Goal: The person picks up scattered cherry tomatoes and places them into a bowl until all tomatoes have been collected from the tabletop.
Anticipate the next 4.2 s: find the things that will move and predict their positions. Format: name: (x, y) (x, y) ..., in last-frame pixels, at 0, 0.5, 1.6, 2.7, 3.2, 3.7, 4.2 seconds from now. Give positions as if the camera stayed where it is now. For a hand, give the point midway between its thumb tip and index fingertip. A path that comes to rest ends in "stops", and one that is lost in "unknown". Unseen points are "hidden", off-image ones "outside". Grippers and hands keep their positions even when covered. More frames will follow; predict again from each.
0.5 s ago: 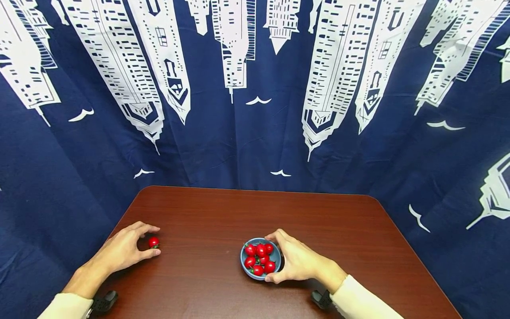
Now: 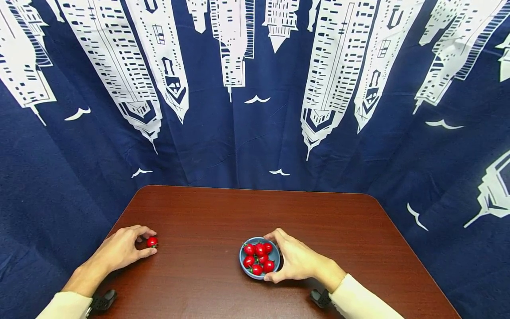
red cherry tomato: (152, 242) (152, 241) (163, 238) (189, 241) (200, 244) (210, 248) (225, 252)
left hand: (163, 244) (162, 243) (173, 239) (198, 243) (208, 247) (218, 251) (232, 255)

